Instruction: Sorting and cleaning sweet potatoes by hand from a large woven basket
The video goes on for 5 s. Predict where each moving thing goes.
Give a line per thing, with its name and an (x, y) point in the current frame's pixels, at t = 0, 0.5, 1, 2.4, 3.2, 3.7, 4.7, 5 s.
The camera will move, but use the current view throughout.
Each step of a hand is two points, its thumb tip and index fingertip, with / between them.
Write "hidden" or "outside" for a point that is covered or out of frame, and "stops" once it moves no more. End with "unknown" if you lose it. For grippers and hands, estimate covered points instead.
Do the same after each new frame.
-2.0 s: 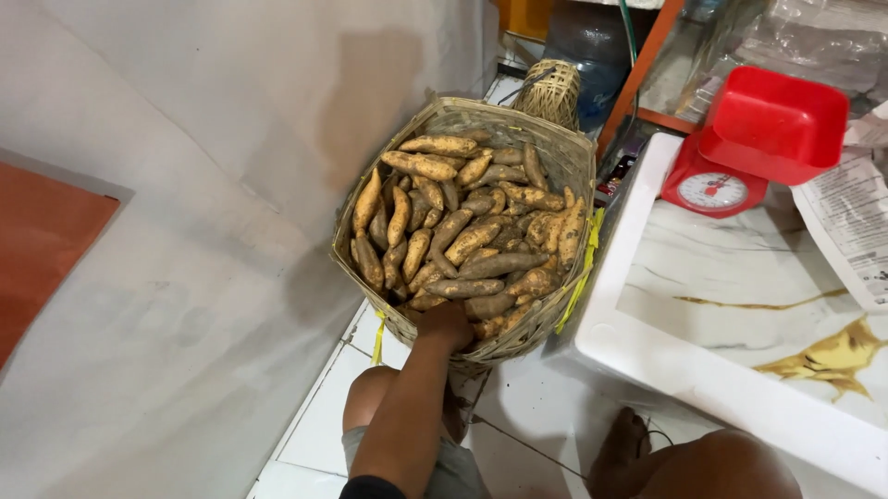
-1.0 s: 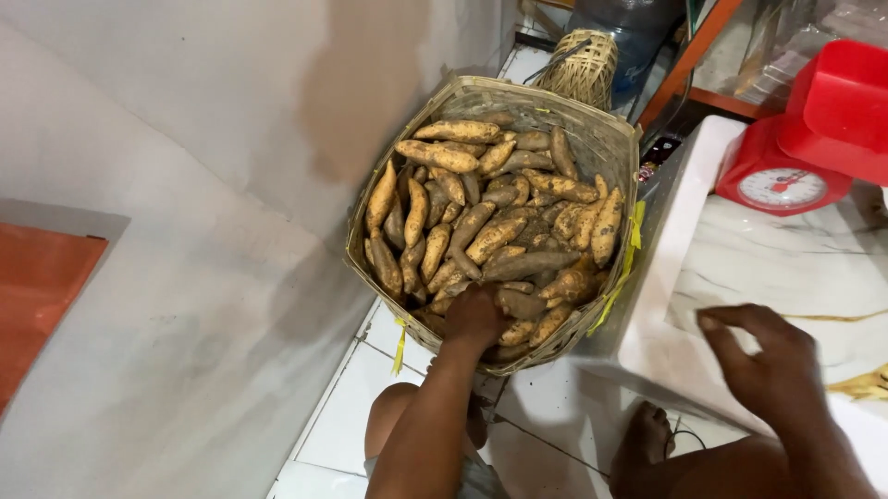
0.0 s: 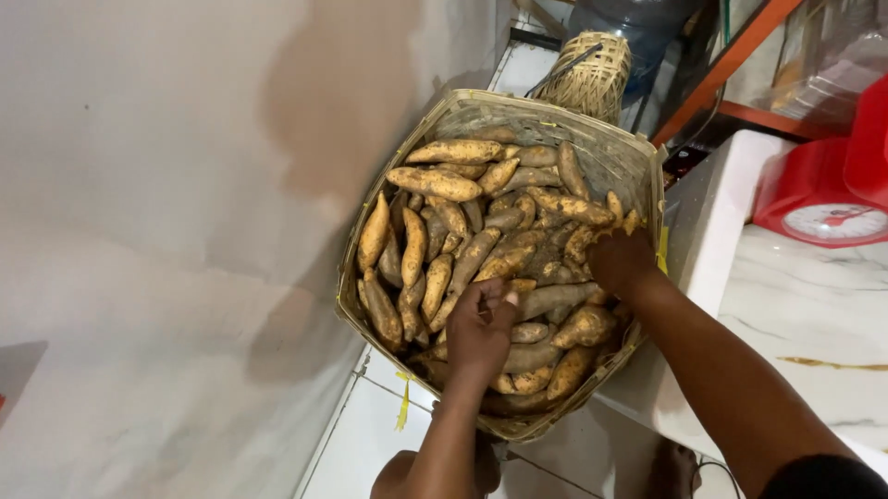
large yellow sweet potato with dark spots: (629, 238) hidden hidden (565, 277) (560, 291) (556, 283) (546, 286) (555, 282)
left hand: (511, 307)/(502, 292) (530, 304)/(517, 287) (528, 312)/(520, 295) (568, 300)/(558, 281) (576, 328)/(545, 278) (572, 318)/(540, 268) (563, 317)/(526, 263) (577, 317)/(546, 283)
right hand: (595, 268)/(597, 268) (601, 262)/(607, 255) (606, 311)/(605, 274) (581, 299)/(553, 308) (574, 227)/(554, 257) (579, 229)/(558, 248) (552, 246)/(547, 234) (577, 220)/(554, 230)

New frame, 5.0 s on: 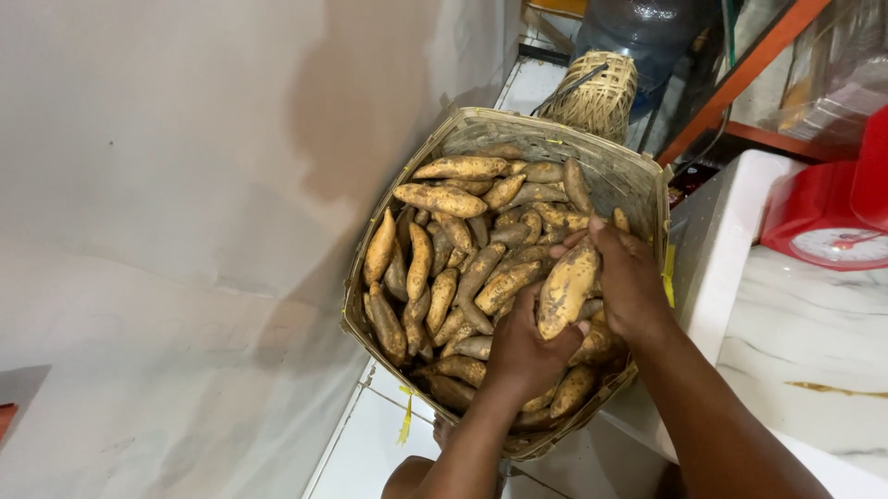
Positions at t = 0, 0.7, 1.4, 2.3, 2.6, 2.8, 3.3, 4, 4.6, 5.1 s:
large yellow sweet potato with dark spots: (568, 287) (553, 289) (541, 289) (542, 285) (545, 285) (545, 287) (531, 284) (542, 282) (555, 280) (556, 282)
left hand: (590, 326)/(558, 289) (530, 282)/(557, 293) (518, 279)/(544, 285) (518, 274)/(530, 289) (522, 276)/(547, 283) (519, 279)/(548, 294) (506, 274)/(542, 297) (513, 267)/(548, 289) (537, 277)/(556, 287) (565, 307)/(546, 272)
right hand: (590, 224)/(566, 234) (583, 242)/(567, 238) (565, 277)/(557, 257) (531, 303)/(546, 246) (542, 273)/(539, 257) (532, 291)/(532, 260) (527, 295)/(527, 255) (547, 264)/(536, 251) (530, 265)/(527, 248) (543, 266)/(538, 264)

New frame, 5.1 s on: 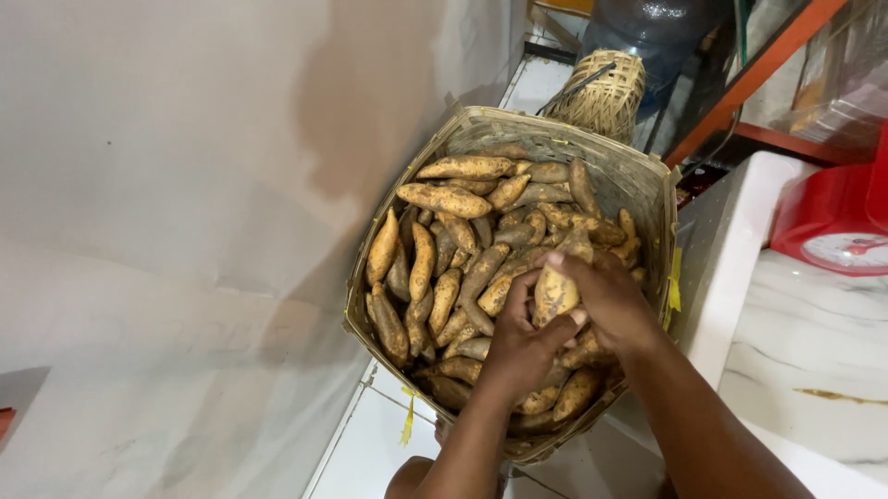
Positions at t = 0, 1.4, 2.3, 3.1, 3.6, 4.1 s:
large yellow sweet potato with dark spots: (561, 281) (532, 274) (549, 305) (532, 286) stops
left hand: (570, 307)/(551, 271) (516, 277)/(532, 272) (521, 274)/(536, 266) (498, 271)/(525, 279) (507, 270)/(531, 281) (514, 282)/(538, 282)
right hand: (548, 265)/(543, 263) (524, 271)/(537, 236) (550, 233)/(525, 252) (521, 278)/(523, 264) (527, 283)/(521, 267) (526, 271)/(539, 255)

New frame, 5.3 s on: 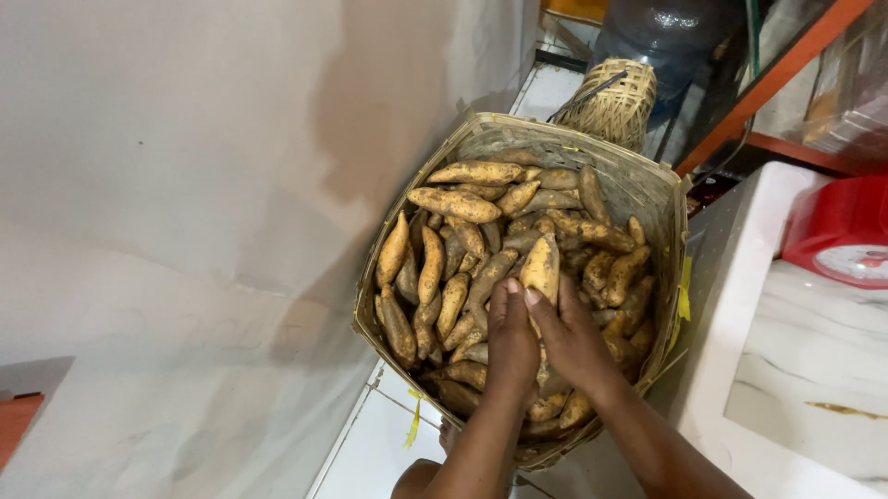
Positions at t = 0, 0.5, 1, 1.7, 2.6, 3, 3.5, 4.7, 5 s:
large yellow sweet potato with dark spots: (541, 294) (548, 289) (561, 306) (568, 322) (563, 324) (562, 311) (556, 307) (557, 309) (563, 313)
left hand: (512, 282)/(538, 276) (522, 277)/(550, 275) (530, 280)/(558, 276) (546, 286)/(561, 270) (540, 288)/(559, 273) (536, 283)/(550, 266) (531, 284)/(547, 267) (534, 281)/(553, 268) (550, 286)/(563, 268)
right hand: (550, 256)/(551, 253) (572, 249)/(559, 247) (552, 257)/(542, 264) (575, 253)/(563, 252) (573, 243)/(542, 270) (560, 250)/(544, 270) (573, 239)/(549, 257) (547, 272)/(541, 254) (579, 265)/(546, 263)

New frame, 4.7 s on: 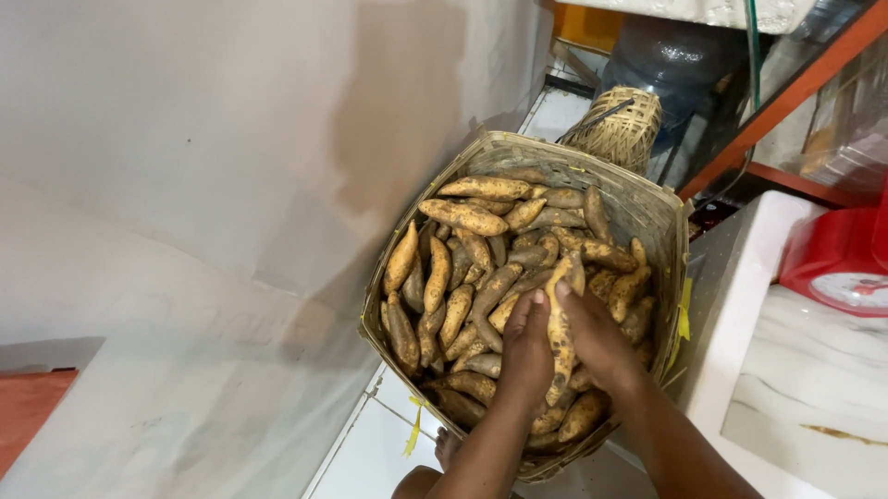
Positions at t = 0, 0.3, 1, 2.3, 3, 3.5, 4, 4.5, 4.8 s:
large yellow sweet potato with dark spots: (562, 324) (567, 329) (563, 321) (578, 344) (583, 339) (586, 338) (587, 337) (580, 313) (571, 304)
left hand: (541, 296)/(559, 285) (556, 302)/(568, 286) (546, 300)/(564, 287) (559, 304)/(579, 291) (567, 307)/(581, 289) (562, 303)/(581, 286) (565, 306)/(586, 292) (567, 306)/(562, 272) (534, 294)/(542, 283)
right hand: (554, 288)/(547, 272) (584, 283)/(552, 281) (572, 295)/(574, 270) (581, 271)/(565, 285) (589, 272)/(559, 297) (594, 263)/(561, 297) (595, 264)/(560, 286) (593, 266)/(585, 266) (556, 295)/(560, 274)

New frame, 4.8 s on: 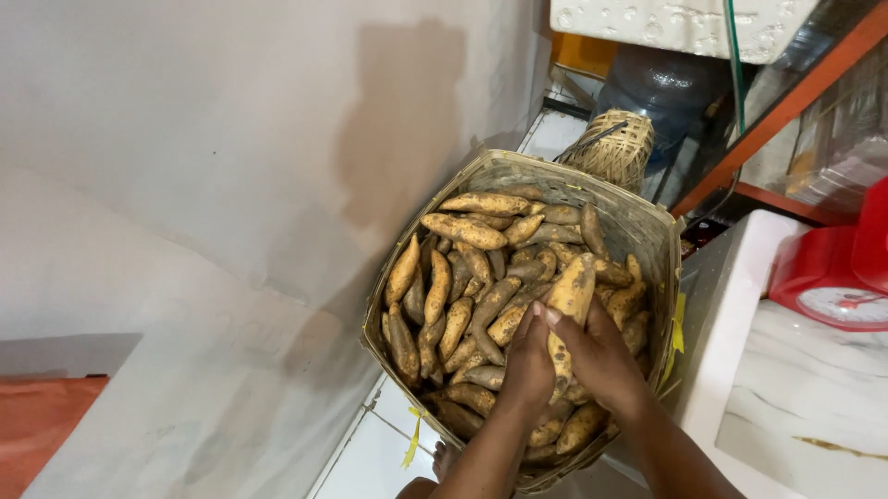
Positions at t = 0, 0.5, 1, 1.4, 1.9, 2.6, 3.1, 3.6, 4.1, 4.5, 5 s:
large yellow sweet potato with dark spots: (569, 313) (575, 318) (570, 334) (585, 324) (579, 320) (580, 317) (575, 303) (578, 309) (585, 329) (593, 319) (578, 307)
left hand: (532, 303)/(540, 293) (550, 305)/(561, 286) (541, 311)/(560, 313) (568, 316)/(577, 319) (556, 313)/(572, 317) (559, 313)/(580, 311) (559, 310)/(572, 309) (565, 313)/(573, 308) (564, 313)/(593, 326) (572, 316)/(585, 313) (579, 316)/(579, 314)
right hand: (554, 303)/(558, 284) (593, 267)/(561, 279) (590, 272)/(578, 277) (585, 266)/(559, 282) (576, 268)/(590, 274) (575, 268)/(574, 281) (579, 298)/(574, 285) (583, 280)/(570, 287) (598, 261)/(570, 288) (586, 265)/(566, 284) (599, 280)/(603, 255)

